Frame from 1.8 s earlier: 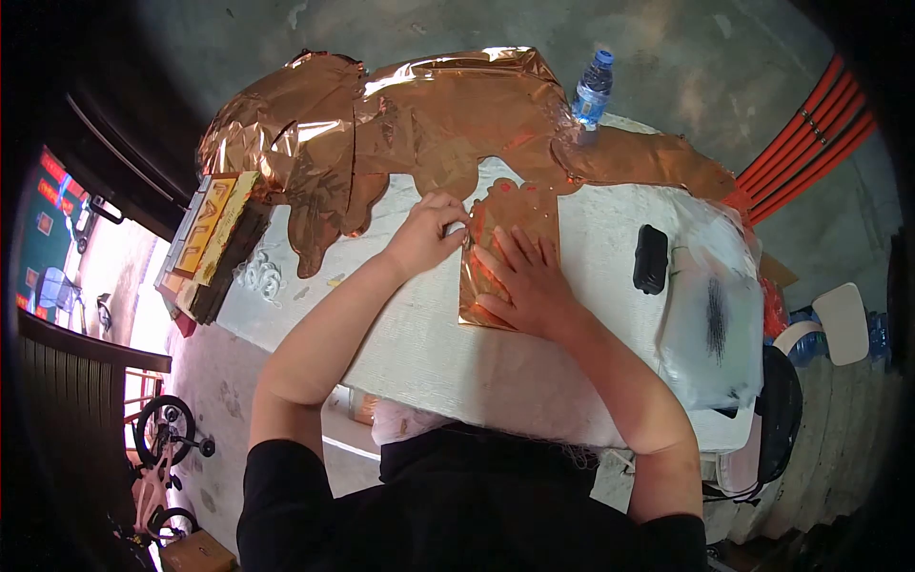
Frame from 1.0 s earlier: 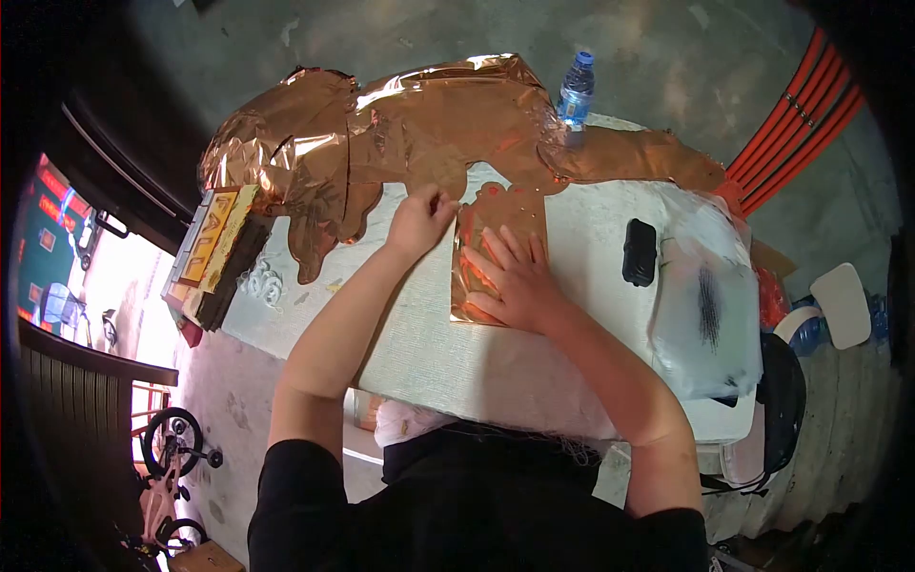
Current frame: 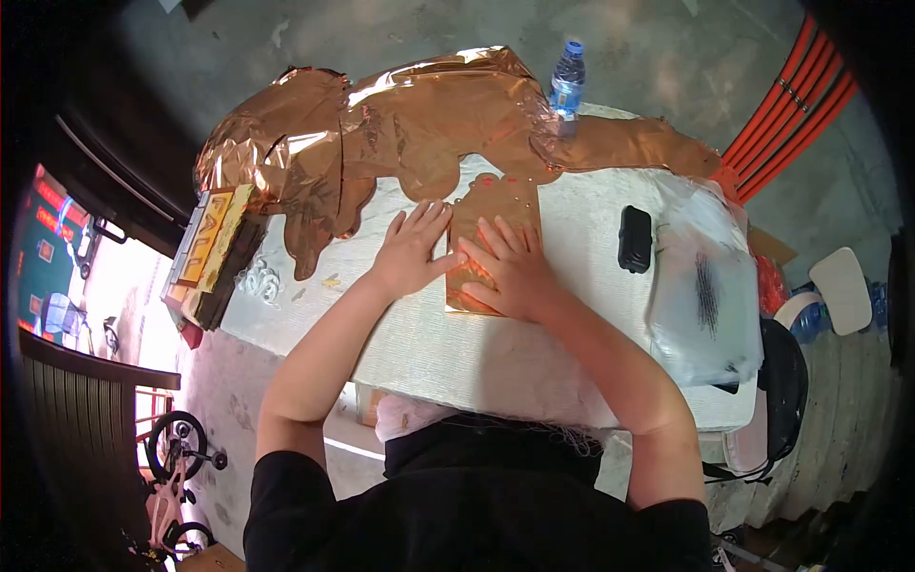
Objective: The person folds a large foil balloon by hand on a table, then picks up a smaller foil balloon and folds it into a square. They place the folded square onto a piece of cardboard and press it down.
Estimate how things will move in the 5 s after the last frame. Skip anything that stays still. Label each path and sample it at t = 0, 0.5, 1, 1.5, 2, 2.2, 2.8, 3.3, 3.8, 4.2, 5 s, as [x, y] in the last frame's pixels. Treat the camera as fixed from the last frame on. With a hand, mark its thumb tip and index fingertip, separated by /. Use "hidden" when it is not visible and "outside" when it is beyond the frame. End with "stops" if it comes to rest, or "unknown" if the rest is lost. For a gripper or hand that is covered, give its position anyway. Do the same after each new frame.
left hand: [457, 259]/[444, 211] [434, 340]/[448, 310] [441, 330]/[452, 309] [458, 297]/[464, 270] [457, 293]/[455, 257] [450, 278]/[449, 249] [429, 255]/[441, 235] [432, 249]/[444, 226] [430, 247]/[444, 224] [430, 248]/[444, 229] [439, 266]/[454, 246]

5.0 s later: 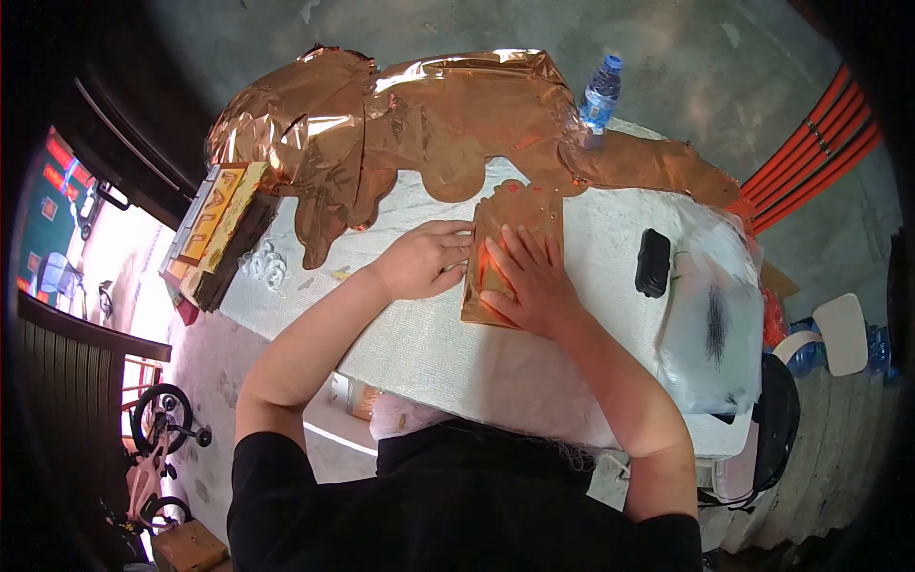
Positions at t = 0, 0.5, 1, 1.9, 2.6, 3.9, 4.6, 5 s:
small folded copper foil balloon: [513, 255] [514, 255] [515, 254] [515, 252] [515, 256] [506, 339] [509, 346] [518, 369]
left hand: [457, 270]/[475, 251] [474, 241]/[475, 212] [471, 243]/[473, 202] [485, 224]/[472, 222] [484, 230]/[464, 229] [467, 299]/[442, 298] [461, 303]/[449, 299] [468, 343]/[491, 329]

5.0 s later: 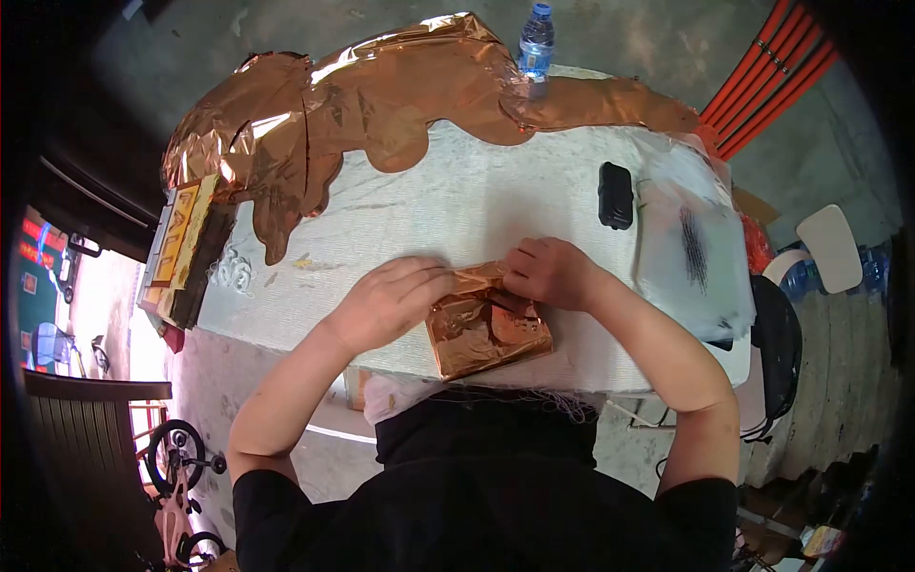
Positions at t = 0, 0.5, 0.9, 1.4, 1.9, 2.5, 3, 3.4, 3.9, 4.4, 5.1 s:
small folded copper foil balloon: [488, 322] [492, 321] [495, 323] [495, 321] [479, 326] [474, 327] [474, 327] [472, 326] [483, 325] [480, 295] [482, 281]
left hand: [431, 304]/[450, 284] [439, 335]/[455, 317] [470, 356]/[477, 309] [474, 362]/[482, 318] [478, 367]/[480, 333] [405, 302]/[411, 290] [456, 362]/[467, 311] [448, 394]/[468, 335] [427, 331]/[444, 307] [433, 308]/[448, 287] [432, 288]/[442, 276]
right hand: [523, 285]/[522, 280] [520, 285]/[517, 279] [522, 289]/[522, 286] [544, 267]/[532, 256] [489, 313]/[484, 265] [478, 330]/[482, 266] [481, 327]/[485, 264] [480, 326]/[484, 265] [478, 329]/[482, 266] [480, 302]/[485, 242] [478, 283]/[488, 227]

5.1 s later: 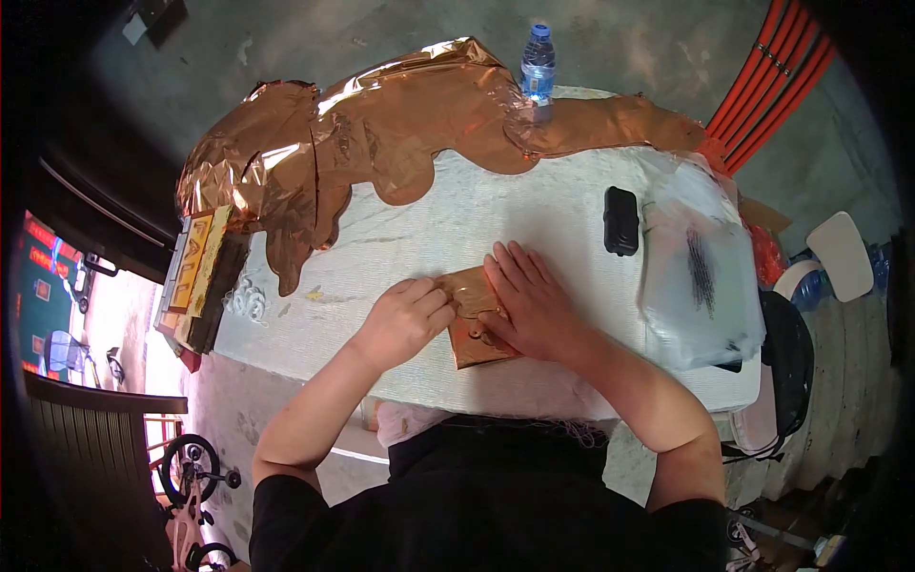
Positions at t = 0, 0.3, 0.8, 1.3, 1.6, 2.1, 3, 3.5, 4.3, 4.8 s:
small folded copper foil balloon: [488, 313] [488, 314] [488, 315] [488, 312] [470, 243] [487, 247] [496, 246] [498, 244] stops
left hand: [439, 321]/[448, 310] [444, 315]/[458, 298] [447, 315]/[464, 298] [444, 317]/[452, 305] [430, 288]/[433, 278] [473, 288]/[479, 296] [220, 248]/[215, 256] [245, 218]/[226, 192] [235, 219]/[211, 197] [197, 224]/[197, 227]
right hand: [484, 315]/[492, 259] [484, 315]/[492, 259] [495, 303]/[493, 258] [494, 302]/[493, 256] [568, 225]/[536, 218] [522, 266]/[517, 270] [529, 262]/[526, 263] stops

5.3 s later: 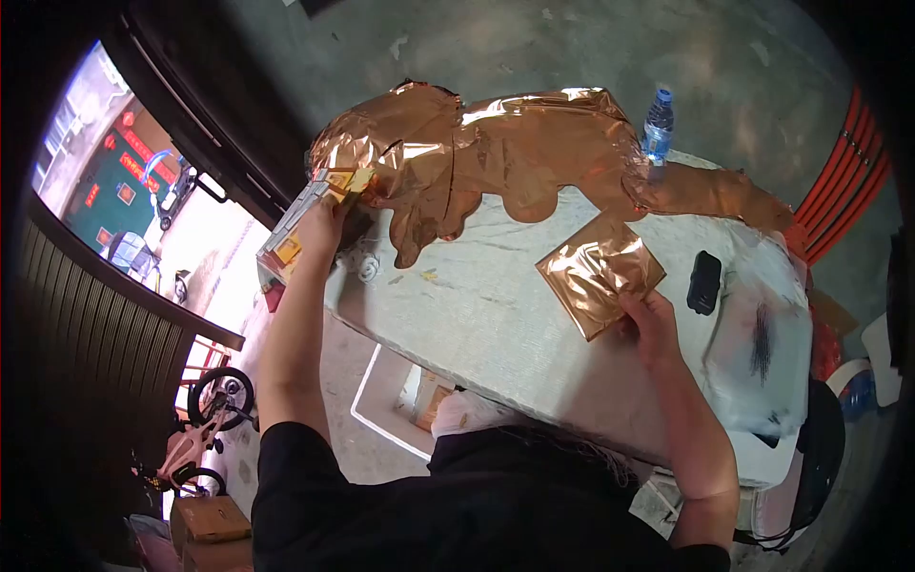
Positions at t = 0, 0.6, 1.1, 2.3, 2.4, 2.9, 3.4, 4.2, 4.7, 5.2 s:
small folded copper foil balloon: [600, 273] [598, 274] [597, 274] [594, 282] [594, 282] [600, 276] [606, 270] [611, 270] [558, 306] [559, 328]
grey-brown cardboard sheet: hidden [330, 230] [317, 223] [539, 329] [539, 329] [539, 329] [539, 329] [539, 329] [549, 340] [553, 326]
small white ribbon coil: hidden hidden hidden hidden [349, 268] [411, 277] [537, 318] [544, 320] hidden hidden
left hand: [346, 207]/[335, 210] [341, 196]/[335, 213] [295, 197]/[293, 190] [372, 268]/[366, 263] [363, 277]/[354, 277] [400, 274]/[405, 273] [529, 317]/[531, 304] [528, 338]/[548, 303] [511, 365]/[509, 324] [525, 341]/[540, 305]
right hand: [624, 294]/[619, 299] [621, 295]/[618, 299] [621, 294]/[617, 299] [620, 302]/[617, 301] [619, 301]/[618, 301] [626, 293]/[623, 296] [633, 291]/[628, 291] [637, 290]/[633, 290] [591, 311]/[591, 316] [584, 326]/[588, 335]

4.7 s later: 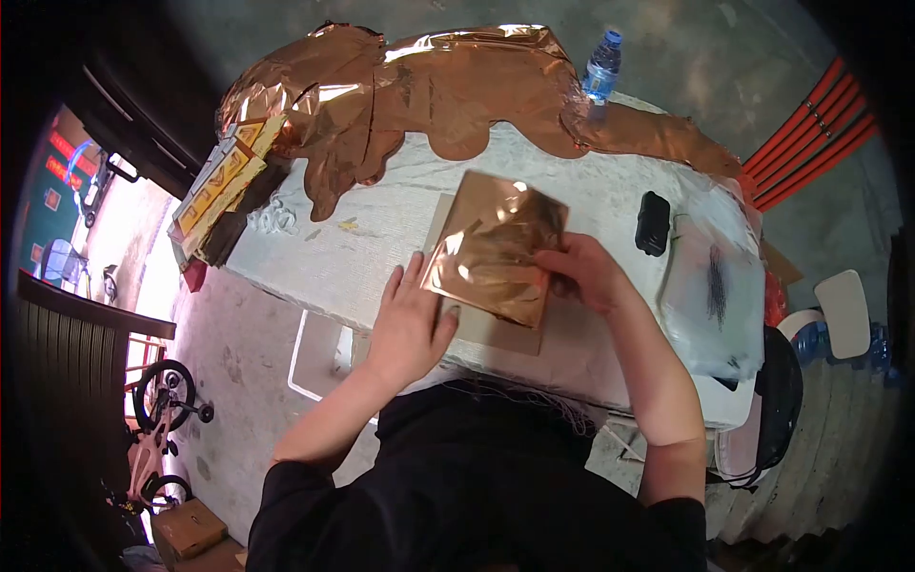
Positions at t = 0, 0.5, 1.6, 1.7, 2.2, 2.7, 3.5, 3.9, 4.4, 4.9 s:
small folded copper foil balloon: [497, 249] [500, 273] [497, 273] [497, 272] [525, 280] [563, 284] [565, 273] [558, 270] [562, 285] [561, 285]
grey-brown cardboard sheet: [486, 286] [559, 283] stops
clear plastic bag: [712, 287] [712, 287] [712, 287] [712, 287] [712, 287] [712, 287] [712, 287] [718, 291] [722, 253] [436, 227]
left hand: [449, 318]/[443, 273] [463, 290]/[477, 248] [480, 311]/[494, 259] [475, 311]/[489, 256] [503, 318]/[517, 262] [544, 326]/[547, 257] [676, 303]/[699, 287] [694, 319]/[686, 315] [666, 193]/[666, 197] [373, 249]/[383, 232]
right hand: [535, 253]/[535, 258] [526, 270]/[531, 279] unknown

